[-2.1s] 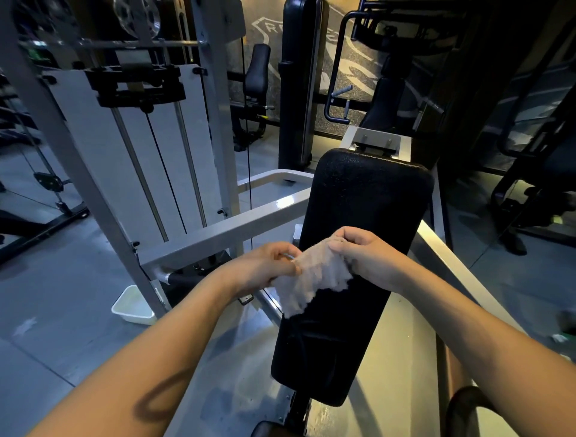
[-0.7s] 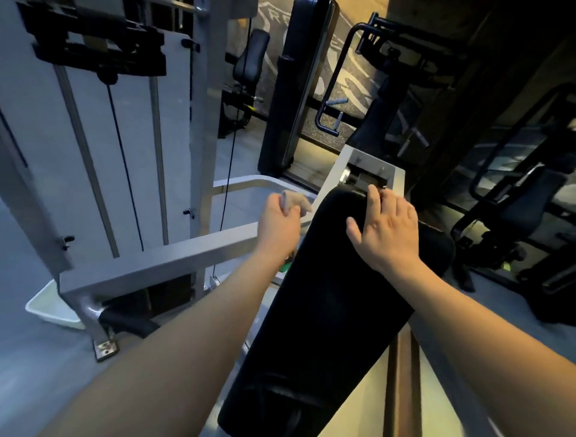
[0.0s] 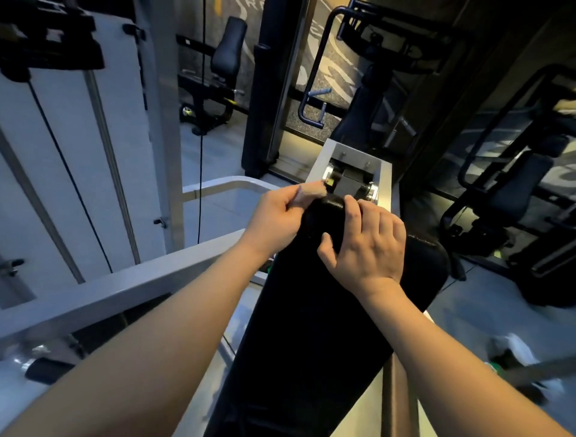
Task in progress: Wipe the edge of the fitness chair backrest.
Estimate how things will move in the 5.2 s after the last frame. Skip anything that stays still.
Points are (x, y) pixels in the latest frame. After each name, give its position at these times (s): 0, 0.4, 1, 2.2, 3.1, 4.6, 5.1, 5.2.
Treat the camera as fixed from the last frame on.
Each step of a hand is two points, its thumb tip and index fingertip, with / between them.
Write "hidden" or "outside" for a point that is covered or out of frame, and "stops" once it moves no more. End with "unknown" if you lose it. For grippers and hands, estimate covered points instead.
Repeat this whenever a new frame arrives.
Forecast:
white cleaning wipe: (311, 190) (332, 198) (334, 190) (267, 272) (272, 249) (269, 277) (236, 355) (234, 353)
left hand: (303, 204)/(321, 190) (326, 207)/(340, 192) (322, 192)/(335, 190) (268, 281)/(276, 280) (269, 248)/(279, 241) (271, 281)/(270, 260) (237, 347)/(243, 343) (233, 349)/(241, 349)
right hand: (329, 230)/(356, 200) (329, 231)/(356, 200) (328, 233)/(356, 200) (329, 235)/(354, 190) (294, 280)/(286, 247) (289, 299)/(289, 283) stops

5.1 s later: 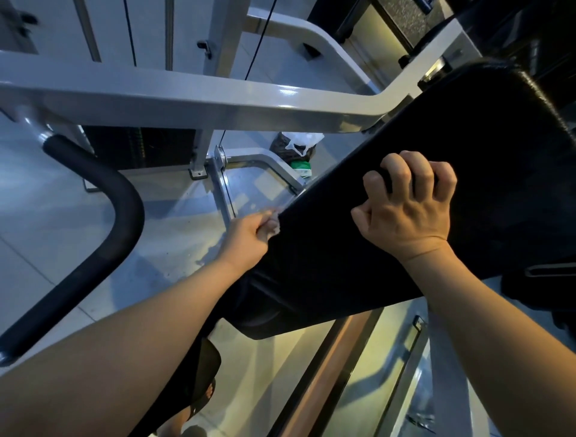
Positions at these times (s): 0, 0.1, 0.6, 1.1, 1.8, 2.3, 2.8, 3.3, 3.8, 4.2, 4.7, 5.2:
white cleaning wipe: (271, 226) (268, 223) (265, 220) (264, 225) (225, 253) (224, 258) (263, 222) (212, 264) (230, 254) (218, 264) (196, 273) (198, 279)
left hand: (275, 218)/(280, 217) (269, 219)/(275, 222) (268, 219)/(279, 213) (260, 222)/(271, 219) (226, 252)/(233, 249) (225, 257)/(234, 255) (268, 219)/(278, 216) (209, 259)/(216, 256) (229, 253)/(236, 250) (206, 268)/(219, 268) (199, 274)/(207, 276) (200, 275)/(208, 271)
right hand: (375, 193)/(378, 176) (375, 194)/(380, 177) (323, 214)/(320, 189) (318, 209)/(317, 188) (318, 208)/(317, 184) (320, 209)/(318, 187) (320, 208)/(319, 184) (319, 210)/(318, 188) (293, 247)/(285, 218) (279, 253)/(271, 224) stops

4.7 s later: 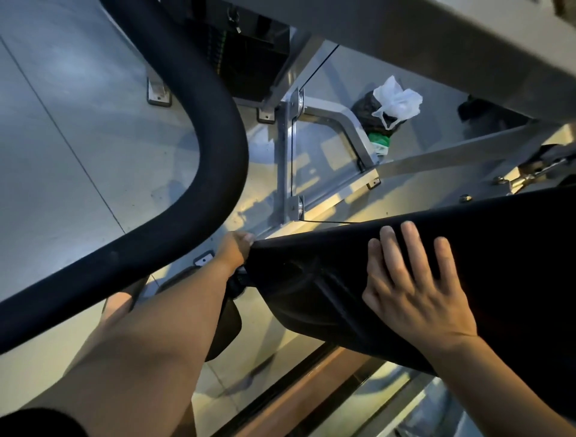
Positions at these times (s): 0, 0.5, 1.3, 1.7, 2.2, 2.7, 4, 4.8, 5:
white cleaning wipe: (247, 240) (249, 251) (312, 232) (327, 237) (488, 206) (508, 193) hidden hidden hidden
left hand: (249, 242)/(258, 248) (252, 246)/(263, 244) (311, 230)/(322, 229) (330, 237)/(340, 230) (490, 195)/(464, 226) (507, 193)/(510, 212) unknown
right hand: (377, 271)/(384, 231) (376, 272)/(385, 232) (374, 273)/(388, 232) (499, 332)/(513, 272) (510, 326)/(529, 269) (507, 329)/(532, 273) outside outside outside

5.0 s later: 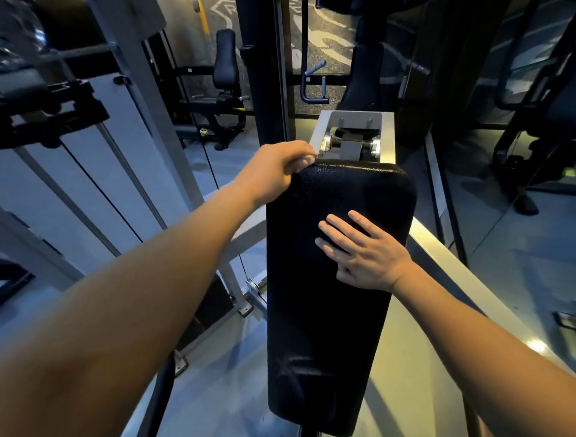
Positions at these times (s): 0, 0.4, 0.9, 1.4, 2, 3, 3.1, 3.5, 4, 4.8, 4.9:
white cleaning wipe: (306, 161) (290, 190) (296, 162) (301, 216) (315, 233) (358, 195) (360, 184) (370, 169) (354, 268) (361, 289) (348, 334)
left hand: (300, 161)/(312, 156) (280, 211)/(290, 179) (276, 174)/(291, 165) (287, 226)/(294, 219) (300, 241)/(312, 225) (345, 203)/(350, 196) (348, 195)/(354, 184) (350, 177)/(363, 167) (338, 272)/(353, 261) (344, 299)/(355, 287) (340, 339)/(345, 339)
right hand: (336, 258)/(320, 232) (335, 259)/(320, 232) (337, 259)/(321, 232) (336, 261)/(323, 232) (346, 265)/(336, 240) (385, 274)/(378, 232) (388, 272)/(382, 235) (393, 267)/(382, 234) (394, 271)/(384, 236) (404, 307)/(399, 295) (405, 308)/(401, 302)

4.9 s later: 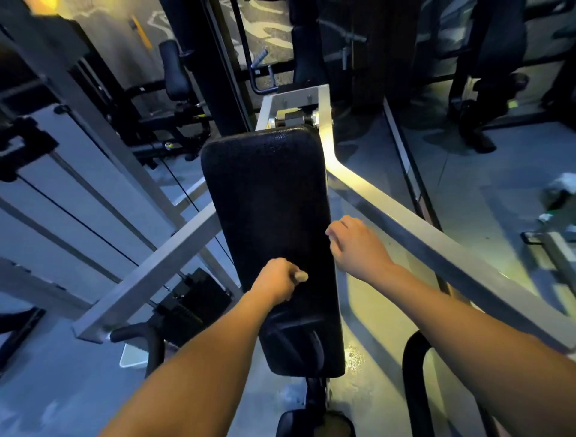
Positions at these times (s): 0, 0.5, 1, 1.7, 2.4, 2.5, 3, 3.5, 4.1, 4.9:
white cleaning wipe: (300, 276) (304, 232) (308, 138) (314, 245) (336, 242) (336, 218) (327, 208) (299, 200) (281, 223) (273, 226)
left hand: (294, 280)/(299, 280) (285, 236)/(309, 228) (262, 175)/(259, 146) (272, 202)/(259, 138) (281, 207)/(258, 140) (282, 208)/(258, 140) (278, 203)/(258, 138) (247, 254)/(249, 208) (244, 255)/(249, 208) (234, 260)/(242, 221)
right hand: (333, 239)/(330, 236) (303, 235)/(304, 217) (313, 147)/(314, 130) (328, 255)/(321, 248) (341, 252)/(342, 254) (337, 218)/(336, 222) (329, 205)/(330, 203) (308, 205)/(304, 198) (293, 227)/(289, 227) (281, 242)/(279, 223)

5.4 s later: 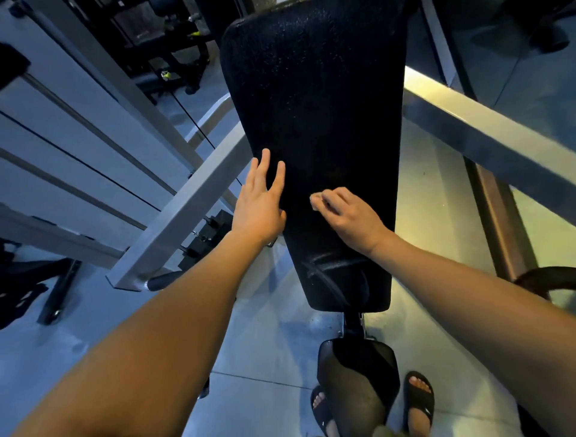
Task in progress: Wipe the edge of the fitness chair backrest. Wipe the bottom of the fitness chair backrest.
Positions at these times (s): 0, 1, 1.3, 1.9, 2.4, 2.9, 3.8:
white cleaning wipe: (315, 200) (309, 199) (316, 249) (304, 244) (333, 285) (325, 385) (257, 415)
left hand: (280, 210)/(278, 160) (272, 216)/(278, 160) (259, 212)/(278, 161) (256, 207)/(278, 161) (310, 274)/(311, 279) (317, 381)/(328, 376) (225, 356)/(224, 341)
right hand: (329, 207)/(317, 195) (331, 210)/(314, 201) (333, 265)/(317, 245) (319, 261)/(307, 249) (335, 275)/(340, 270) (328, 380)/(327, 353) (262, 403)/(258, 426)

